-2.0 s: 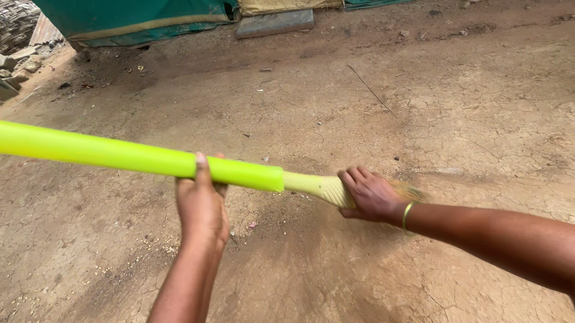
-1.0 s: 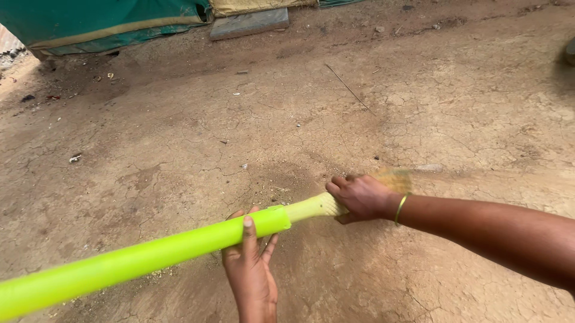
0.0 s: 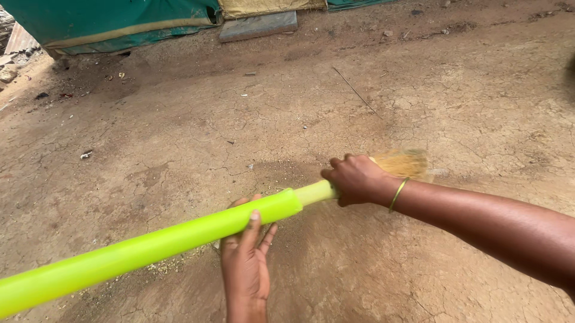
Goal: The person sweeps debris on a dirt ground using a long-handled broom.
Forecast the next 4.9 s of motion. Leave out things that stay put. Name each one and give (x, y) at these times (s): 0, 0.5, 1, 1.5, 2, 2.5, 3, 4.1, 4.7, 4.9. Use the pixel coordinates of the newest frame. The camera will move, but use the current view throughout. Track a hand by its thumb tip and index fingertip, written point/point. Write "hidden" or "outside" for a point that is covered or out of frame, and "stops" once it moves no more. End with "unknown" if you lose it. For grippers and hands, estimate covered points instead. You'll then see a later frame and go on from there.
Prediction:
grass broom with lime-green handle: (270, 209) (277, 222) (294, 215) (252, 204) (310, 202) (281, 201) (347, 191) (438, 192) (348, 156) (374, 142)
left hand: (255, 216)/(251, 202) (277, 229)/(265, 215) (272, 225)/(265, 211) (235, 231)/(217, 215) (276, 220)/(268, 206) (252, 232)/(239, 221) (298, 203)/(290, 194) (382, 201)/(374, 189) (297, 208)/(282, 191) (298, 211)/(281, 189)
right hand: (343, 198)/(333, 183) (320, 207)/(313, 196) (352, 201)/(348, 192) (288, 181)/(283, 174) (372, 186)/(367, 177) (313, 179)/(308, 174) (405, 193)/(411, 186) (485, 189)/(489, 181) (364, 144)/(357, 127) (393, 132)/(389, 116)

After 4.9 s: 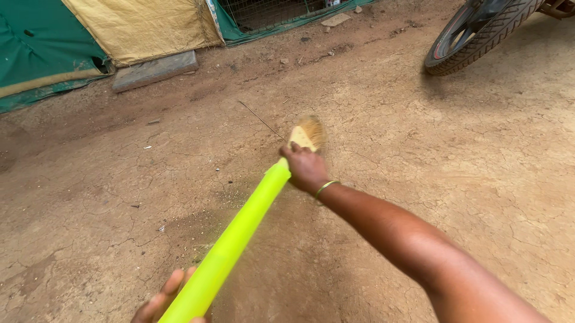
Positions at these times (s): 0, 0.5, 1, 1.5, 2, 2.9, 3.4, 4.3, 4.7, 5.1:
grass broom with lime-green handle: (265, 193) (362, 117) (409, 72) (336, 103) (347, 95) (311, 98) (197, 141) outside (557, 106) (412, 133)
left hand: (181, 306)/(158, 284) (245, 281)/(229, 264) (233, 290)/(224, 276) (218, 289)/(212, 275) (202, 291)/(193, 277) (232, 282)/(225, 268) (243, 178)/(180, 164) outside outside (436, 170)/(460, 176)
right hand: (289, 172)/(282, 156) (396, 137)/(398, 127) (354, 97)/(357, 89) (310, 144)/(315, 138) (303, 129)/(306, 121) (292, 135)/(300, 130) (241, 171)/(243, 166) (433, 65)/(431, 56) (479, 146)/(478, 144) (464, 195)/(474, 184)

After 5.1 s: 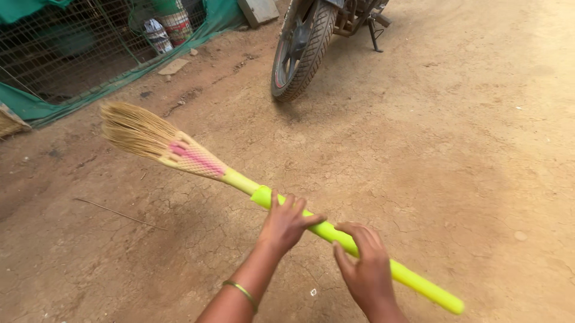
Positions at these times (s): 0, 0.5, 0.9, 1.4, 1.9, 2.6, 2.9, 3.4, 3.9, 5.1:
grass broom with lime-green handle: (265, 197) (287, 186) (418, 201) (412, 233) (308, 227) (497, 205) (462, 209) (402, 179) (305, 194) (281, 202)
left hand: (304, 220)/(327, 216) (305, 239)/(321, 232) (386, 286)/(364, 246) (380, 321)/(360, 301) outside/(368, 314) (439, 312)/(421, 298) (436, 291)/(428, 291) (402, 251)/(395, 250) (347, 255)/(359, 262) (304, 220)/(270, 200)
right hand: (334, 246)/(338, 230) (311, 274)/(320, 252) (370, 258)/(386, 250) (378, 269)/(388, 269) (324, 297)/(328, 272) (444, 255)/(484, 248) (425, 249)/(459, 235) (384, 214)/(405, 193) (324, 237)/(322, 206) (319, 247)/(310, 214)

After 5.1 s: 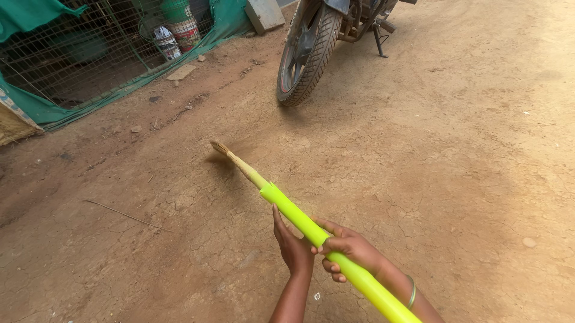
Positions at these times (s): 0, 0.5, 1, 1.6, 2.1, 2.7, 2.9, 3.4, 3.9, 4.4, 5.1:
grass broom with lime-green handle: (286, 206) (335, 220) (234, 185) (253, 171) (155, 146) (173, 134) (173, 132) (101, 111) (27, 148) (130, 177) outside
left hand: (308, 225)/(275, 205) (349, 230)/(341, 215) (262, 183)/(260, 174) (287, 177)/(284, 167) (184, 152)/(183, 140) (216, 147)/(209, 136) (213, 142)/(205, 132) (101, 116)/(77, 117) outside (133, 164)/(132, 169) outside
right hand: (322, 250)/(313, 219) (322, 272)/(334, 237) (328, 245)/(339, 224) (337, 249)/(347, 226) (335, 248)/(345, 227) (276, 187)/(280, 161) (251, 185)/(257, 148) (163, 185)/(172, 175) (145, 175)/(144, 152) (229, 193)/(221, 175) (102, 197)/(92, 188)

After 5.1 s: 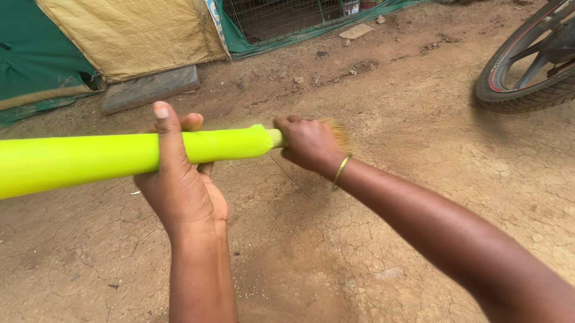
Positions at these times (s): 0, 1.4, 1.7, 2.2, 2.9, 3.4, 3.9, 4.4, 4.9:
grass broom with lime-green handle: (220, 144) (311, 144) (293, 159) (397, 161) (346, 177) (438, 160) (403, 175) (337, 179) (332, 213)
left hand: (170, 111)/(178, 124) (317, 86)/(310, 90) (247, 118)/(244, 125) (372, 173)/(366, 167) (362, 216)/(347, 210) (430, 193)/(410, 178) (436, 227)/(424, 225) (298, 273)/(291, 266) (326, 263)/(308, 257)
right hand: (286, 147)/(281, 135) (350, 176)/(349, 162) (309, 164)/(308, 152) (431, 143)/(421, 138) (349, 158)/(342, 150) (457, 140)/(454, 130) (403, 156)/(393, 142) (348, 159)/(341, 145) (349, 187)/(343, 180)

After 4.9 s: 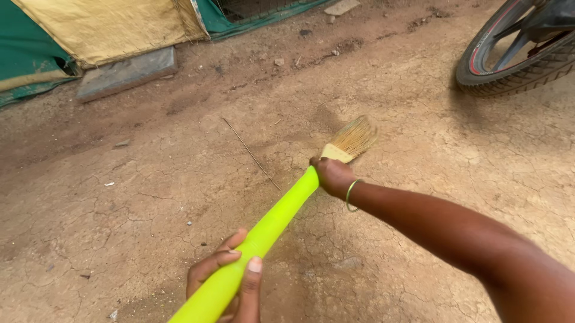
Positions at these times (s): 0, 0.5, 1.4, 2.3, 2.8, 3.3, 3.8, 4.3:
grass broom with lime-green handle: (289, 205) (222, 220) (37, 219) (106, 213) outside outside outside (22, 239)
left hand: (256, 262)/(239, 255) (195, 312)/(180, 301) outside outside unknown
right hand: (319, 176)/(315, 168) (248, 190)/(243, 166) (163, 211)/(158, 187) (196, 246)/(201, 219) (74, 262)/(79, 220) outside/(137, 285) (88, 270)/(81, 233) (131, 265)/(145, 232)

